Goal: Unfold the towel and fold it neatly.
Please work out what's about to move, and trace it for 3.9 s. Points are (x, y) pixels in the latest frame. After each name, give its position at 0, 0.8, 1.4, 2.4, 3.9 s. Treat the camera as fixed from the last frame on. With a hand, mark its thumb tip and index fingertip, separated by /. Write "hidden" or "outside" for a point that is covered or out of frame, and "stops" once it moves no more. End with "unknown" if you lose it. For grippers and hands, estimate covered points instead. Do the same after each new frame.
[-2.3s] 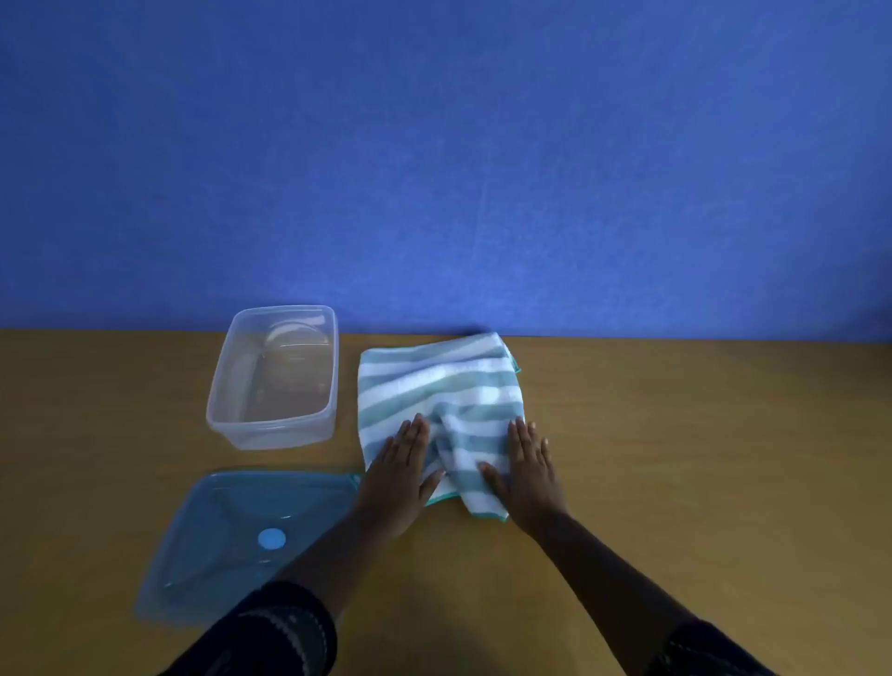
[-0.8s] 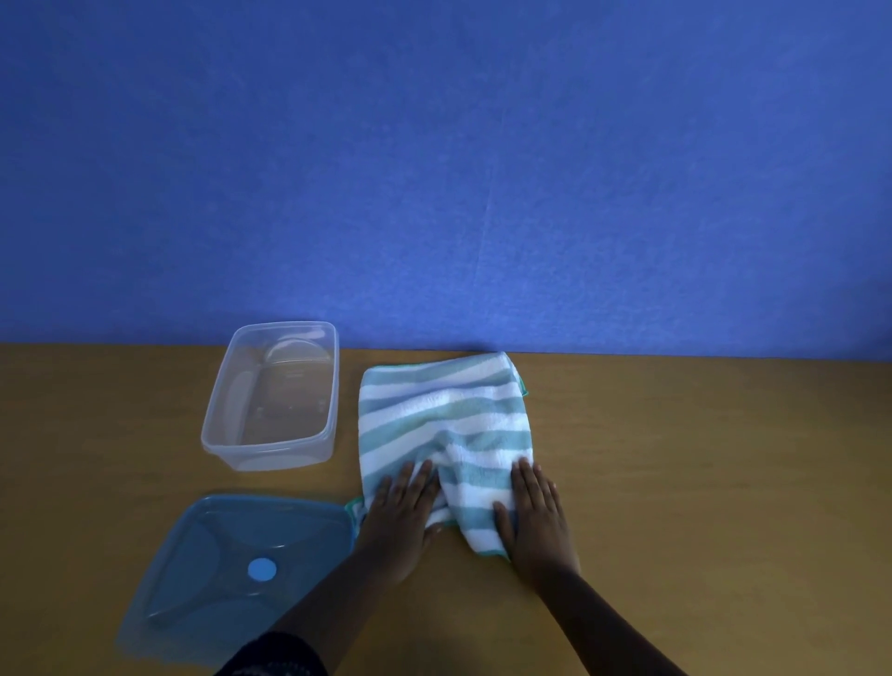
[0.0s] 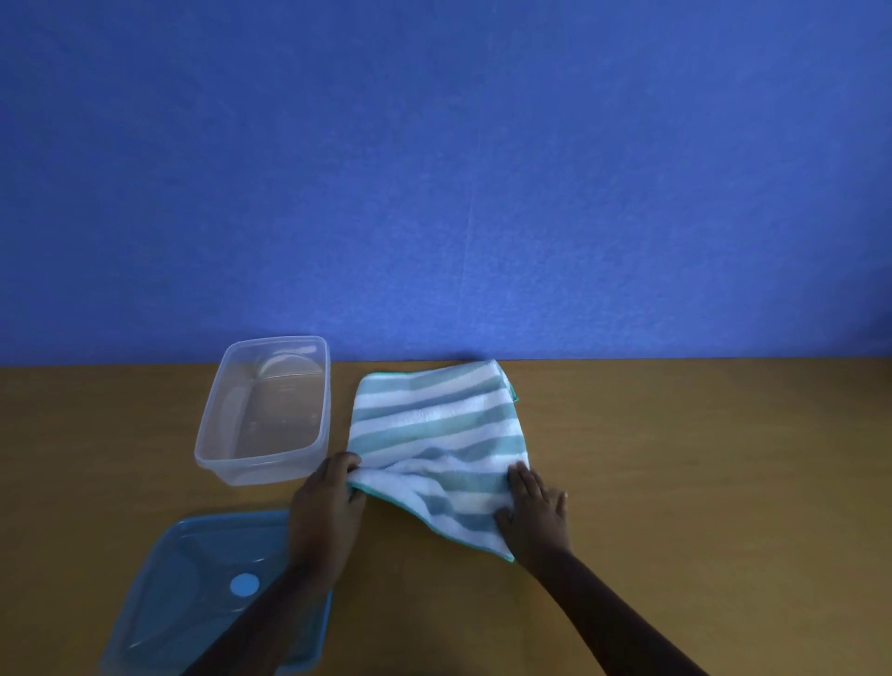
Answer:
green and white striped towel: (440, 449) (453, 448) (461, 483) (506, 489) (478, 442)
left hand: (359, 501)/(360, 467) (421, 452)/(422, 435) (439, 437)/(439, 439) (460, 369)/(473, 359) (348, 304)/(357, 330)
right hand: (501, 498)/(512, 458) (496, 436)/(485, 445) (476, 442)/(461, 429) (468, 411)/(459, 410) (602, 290)/(608, 300)

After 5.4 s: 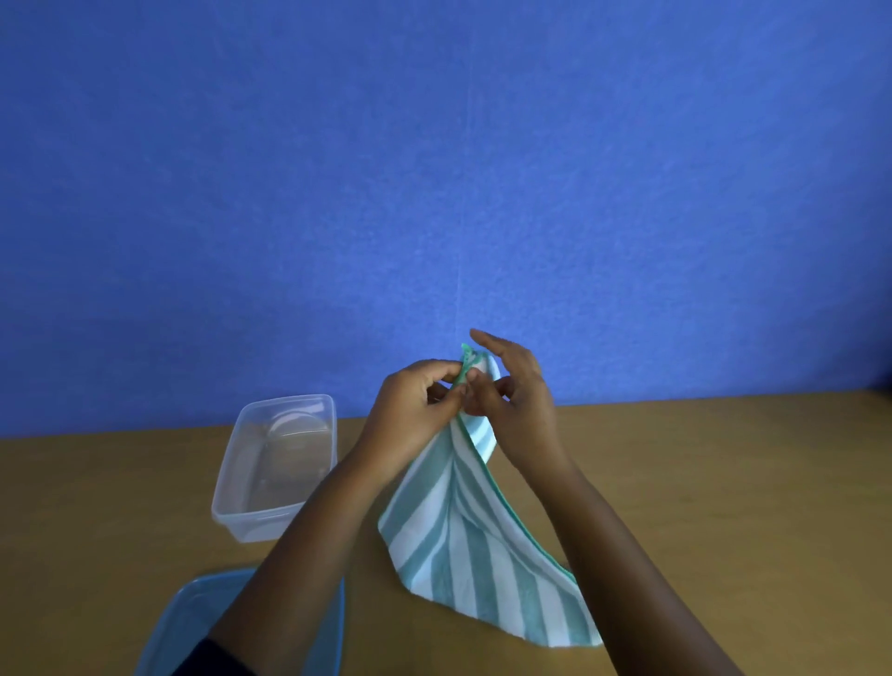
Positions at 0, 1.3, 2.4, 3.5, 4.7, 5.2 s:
green and white striped towel: (467, 537) (551, 378) (441, 489) (476, 519) (491, 509) (500, 470)
left hand: (466, 384)/(478, 381) (394, 468)/(397, 463) (233, 463)/(243, 476) (439, 434)/(461, 428) (461, 461)/(440, 456) (396, 455)/(385, 447)
right hand: (471, 369)/(467, 333) (692, 245)/(709, 240) (651, 396)/(657, 401) (468, 430)/(471, 436) (506, 403)/(510, 415) (594, 398)/(591, 411)

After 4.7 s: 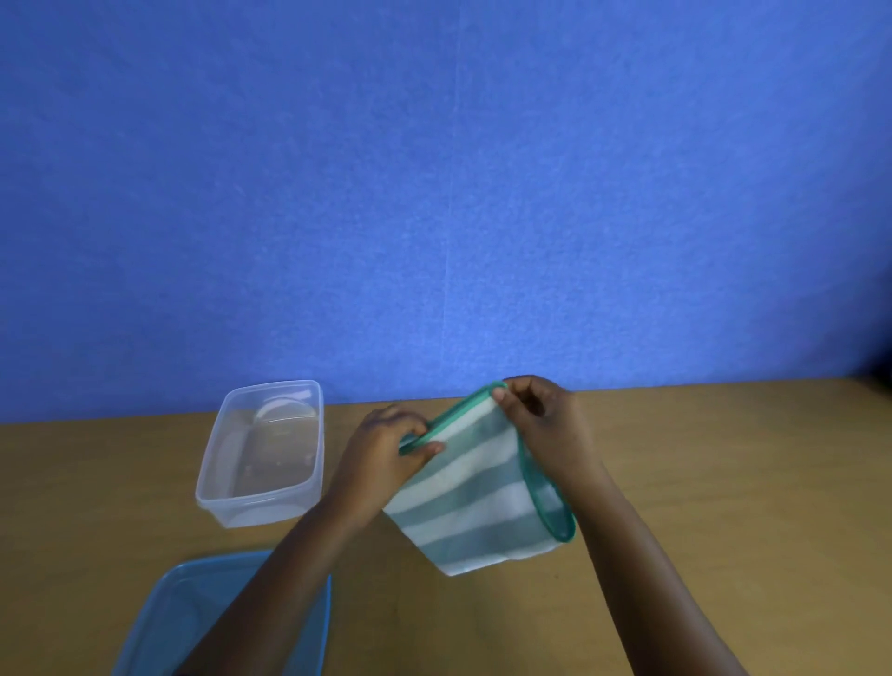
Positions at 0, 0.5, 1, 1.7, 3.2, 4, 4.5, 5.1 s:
green and white striped towel: (477, 491) (485, 453) (462, 479) (469, 526) (467, 504) (472, 529) stops
left hand: (447, 444)/(427, 440) (382, 439)/(371, 430) (375, 443)/(361, 419) (375, 463)/(360, 458) (384, 565)/(376, 567) (414, 551)/(432, 520) (443, 550)/(437, 536) (433, 533)/(408, 505)
right hand: (492, 387)/(496, 399) (580, 382)/(577, 395) (548, 406)/(551, 418) (544, 444)/(550, 440) (530, 461)/(540, 468) (532, 538)/(560, 513) (451, 507)/(454, 485) (498, 528)/(523, 490)

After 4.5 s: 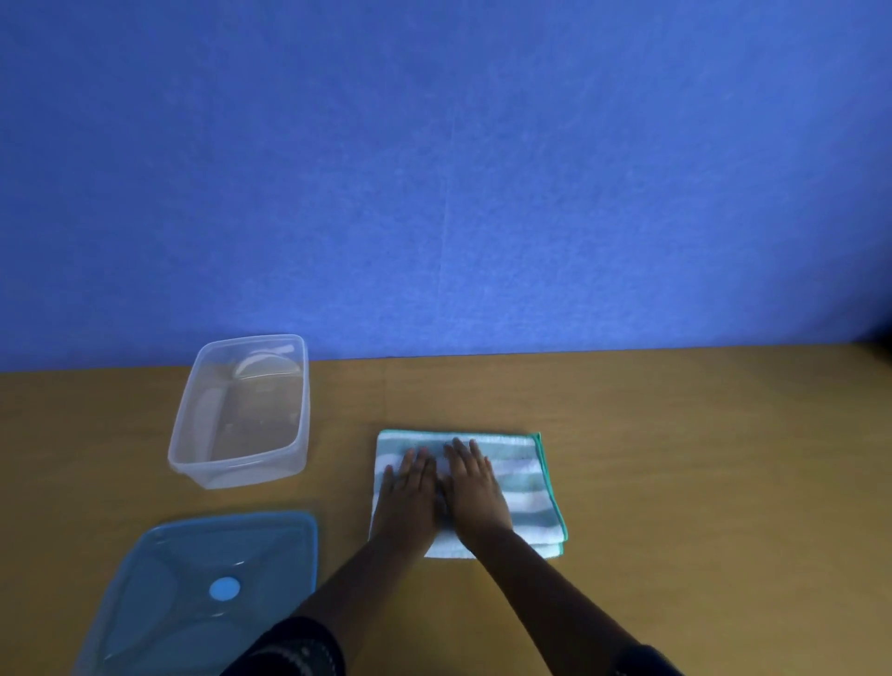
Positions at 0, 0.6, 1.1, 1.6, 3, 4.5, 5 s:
green and white striped towel: (467, 493) (467, 493) (469, 503) (477, 509) (441, 515) (433, 515) (424, 521)
left hand: (435, 514)/(429, 498) (425, 497)/(399, 467) (400, 486)/(395, 495) (412, 485)/(410, 485) (406, 490)/(402, 490) unknown
right hand: (444, 472)/(448, 448) (494, 495)/(520, 454) (533, 479)/(562, 477) (537, 479)/(561, 474) (462, 486)/(483, 435) (403, 496)/(412, 452) unknown

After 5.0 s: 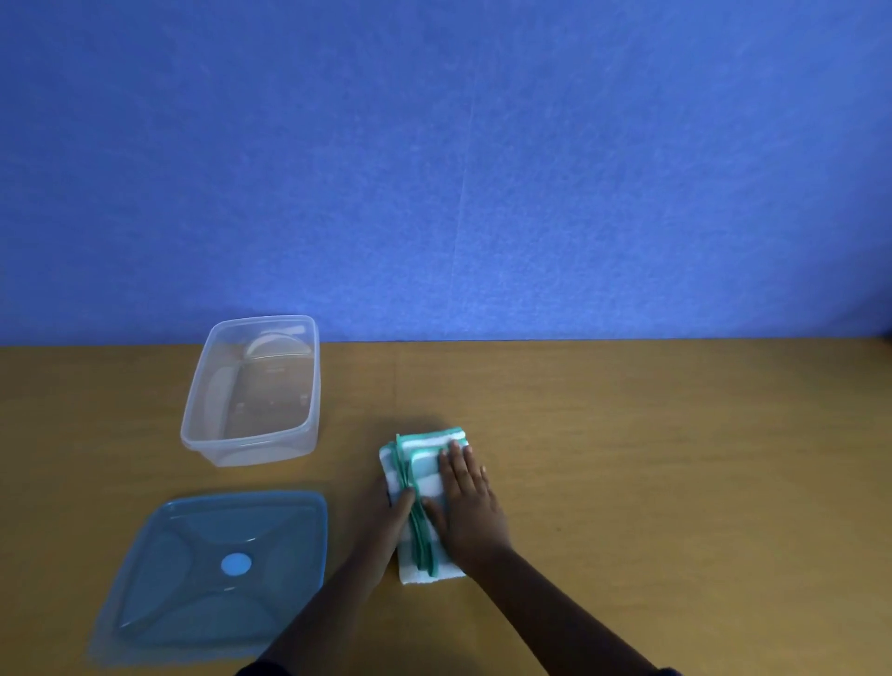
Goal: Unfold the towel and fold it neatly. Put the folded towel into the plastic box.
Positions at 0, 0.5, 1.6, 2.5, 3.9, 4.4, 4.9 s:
green and white striped towel: (433, 505) (437, 503) (442, 506) (442, 508) (454, 460) (463, 488) (470, 485)
left hand: (410, 483)/(403, 465) (429, 486)/(393, 480) (430, 489)/(418, 453) (432, 475)/(421, 466) (420, 455)/(446, 450) (450, 473)/(447, 443) (457, 465)/(438, 443)

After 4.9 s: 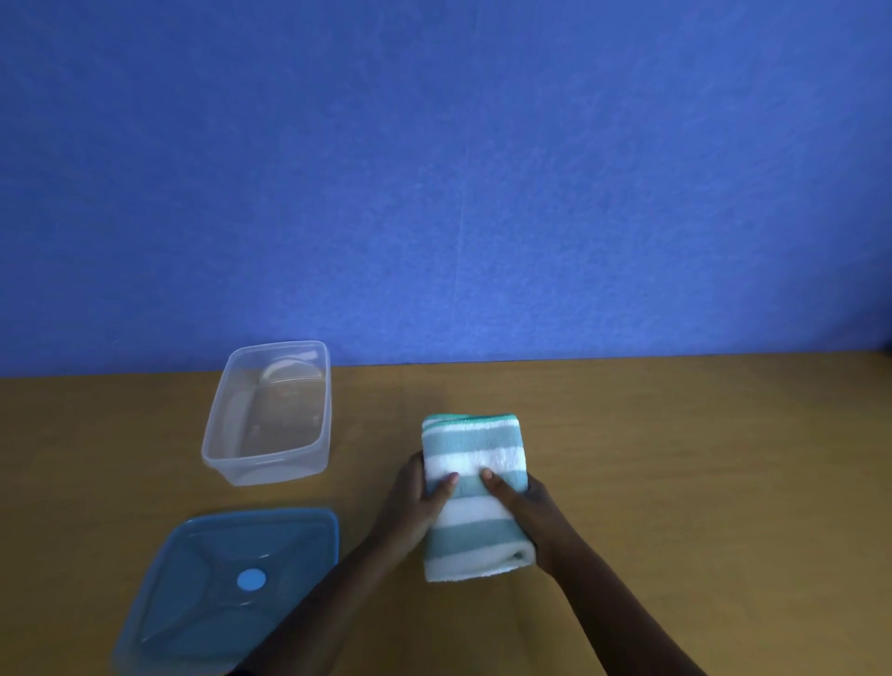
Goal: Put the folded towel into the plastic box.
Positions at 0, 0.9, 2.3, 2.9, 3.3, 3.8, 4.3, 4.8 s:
green and white striped towel: (475, 496) (485, 508) (501, 475) (487, 460) (448, 475) (449, 492) stops
clear plastic box: (270, 413) (275, 409) (445, 482) (460, 491) stops
left hand: (462, 476)/(444, 458) (282, 496)/(302, 455) (513, 565)/(504, 539) (422, 461)/(410, 453) (399, 470)/(395, 436) stops
right hand: (479, 471)/(474, 476) (488, 482)/(483, 483) (509, 452)/(495, 461) (487, 437)/(502, 427) (453, 451)/(470, 435) (458, 472)/(485, 421) (410, 529)/(422, 453) (413, 535)/(424, 453)

